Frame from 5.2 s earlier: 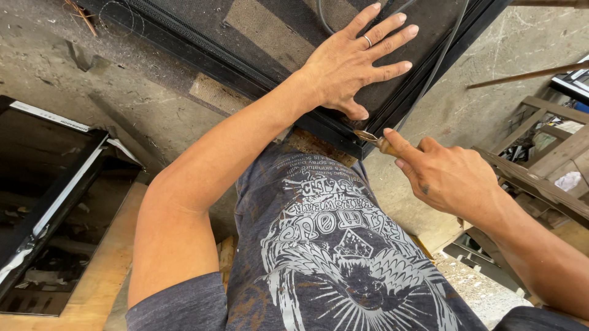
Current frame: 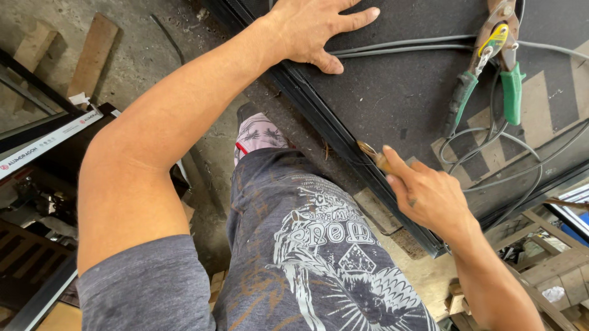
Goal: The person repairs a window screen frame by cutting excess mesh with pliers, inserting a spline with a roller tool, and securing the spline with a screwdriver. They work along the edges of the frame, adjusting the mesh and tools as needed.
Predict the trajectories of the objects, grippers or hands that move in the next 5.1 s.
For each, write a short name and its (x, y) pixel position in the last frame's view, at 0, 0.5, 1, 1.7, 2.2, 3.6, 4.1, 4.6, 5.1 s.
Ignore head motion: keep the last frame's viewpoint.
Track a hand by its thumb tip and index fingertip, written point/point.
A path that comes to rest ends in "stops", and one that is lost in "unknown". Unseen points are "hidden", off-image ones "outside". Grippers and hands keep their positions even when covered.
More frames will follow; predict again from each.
wooden-handled spline roller: (387, 163) (342, 107) (296, 59) (295, 55) outside (261, 10) (318, 84) (346, 113) (436, 135)
right hand: (388, 177)/(384, 143) (345, 121)/(341, 82) (297, 75)/(293, 27) (293, 69)/(290, 21) outside (258, 28)/outside (320, 103)/(321, 62) (351, 137)/(351, 102) (428, 153)/(440, 120)

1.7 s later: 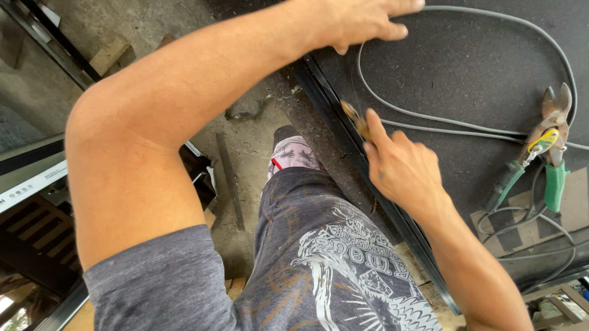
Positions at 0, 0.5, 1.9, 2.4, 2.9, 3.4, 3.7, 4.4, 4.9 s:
wooden-handled spline roller: (364, 127) (332, 74) (341, 89) (377, 151) (398, 179) (478, 211) (448, 158) stops
green-handled metal snips: (543, 145) (543, 145) (543, 145) (543, 145) (543, 145) (543, 145) (543, 145) (561, 168) (468, 193)
left hand: (344, 45)/(409, 31) (334, 51)/(389, 25) (389, 18)/(371, 22) unknown
right hand: (369, 149)/(373, 112) (338, 94)/(342, 54) (347, 116)/(354, 79) (384, 176)/(390, 143) (407, 208)/(410, 178) (473, 230)/(487, 204) (454, 186)/(488, 169) (512, 198)/(583, 174) (493, 223)/(512, 186)

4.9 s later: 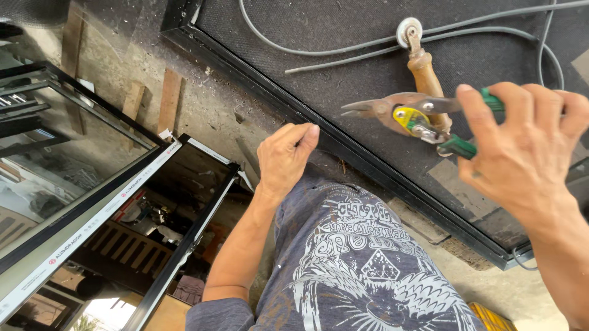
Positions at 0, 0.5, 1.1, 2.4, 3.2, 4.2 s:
green-handled metal snips: (419, 120) (379, 114) (382, 109) (335, 79) (289, 52) (284, 55)
thin strand of screen mesh: hidden hidden hidden (261, 103) (231, 84) hidden
left hand: (318, 131)/(313, 128) (304, 111)/(303, 111) (270, 105)/(276, 102) (247, 106)/(244, 106) (260, 108)/(249, 110) (263, 127)/(255, 130)
right hand: (468, 147)/(463, 92) (433, 140)/(411, 85) (440, 135)/(418, 86) (391, 98)/(369, 43) (338, 85)/(314, 20) (332, 88)/(315, 22)

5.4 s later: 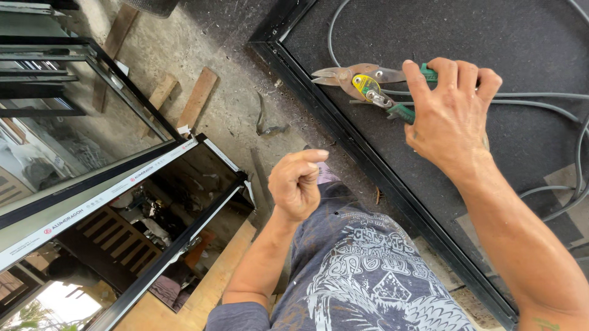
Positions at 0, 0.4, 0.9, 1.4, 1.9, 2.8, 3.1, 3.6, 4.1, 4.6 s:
green-handled metal snips: (371, 87) (366, 94) (421, 128) (460, 208) (451, 201) outside outside outside outside outside
left hand: (313, 160)/(309, 165) (351, 152)/(344, 158) (320, 170)/(313, 166) (416, 159)/(409, 159) (440, 153)/(433, 151) (249, 231)/(241, 200) (251, 239)/(250, 205) (291, 226)/(287, 206) (451, 260)/(461, 252) outside
right hand: (410, 124)/(410, 70) (404, 134)/(405, 74) (472, 180)/(480, 118) (504, 261)/(519, 217) (507, 254)/(503, 209) outside outside outside outside outside

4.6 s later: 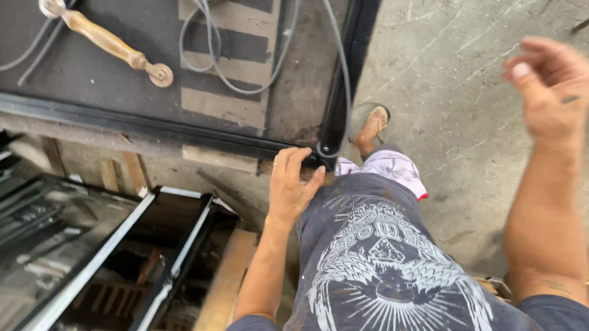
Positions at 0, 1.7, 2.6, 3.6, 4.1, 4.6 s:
black and yellow screwdriver: hidden hidden (325, 144) (322, 128) (323, 131) (310, 149)
gray rubber spline cord: (216, 55) (212, 21) (280, 33) (278, 31) (277, 32) (283, 30)
left hand: (321, 166)/(309, 148) (310, 134)/(302, 129) (313, 123)/(305, 123) (309, 121)/(301, 125) stops

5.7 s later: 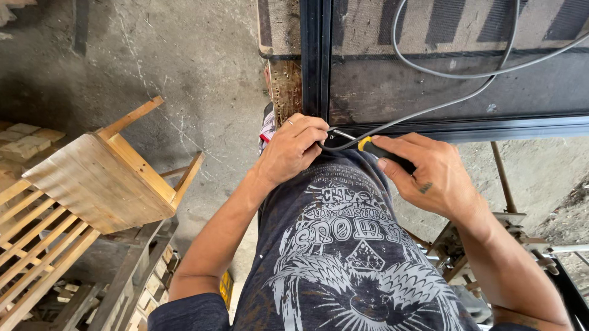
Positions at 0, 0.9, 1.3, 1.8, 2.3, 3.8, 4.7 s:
black and yellow screwdriver: (374, 147) (343, 137) (346, 133) (375, 144) (368, 141) (381, 193) (343, 168)
gray rubber spline cord: (494, 74) (473, 69) (479, 72) (486, 80) (485, 78) (421, 16) (376, 7)
left hand: (320, 147)/(324, 136) (322, 136)/(323, 119) (323, 138)/(329, 119) (324, 129)/(327, 127) (333, 119)/(328, 126) (363, 10)/outside (334, 107)/(336, 111)
right hand: (382, 161)/(378, 138) (355, 152)/(356, 133) (357, 151)/(356, 130) (391, 153)/(387, 135) (381, 151)/(377, 133) (374, 206)/(385, 185) (331, 180)/(347, 166)

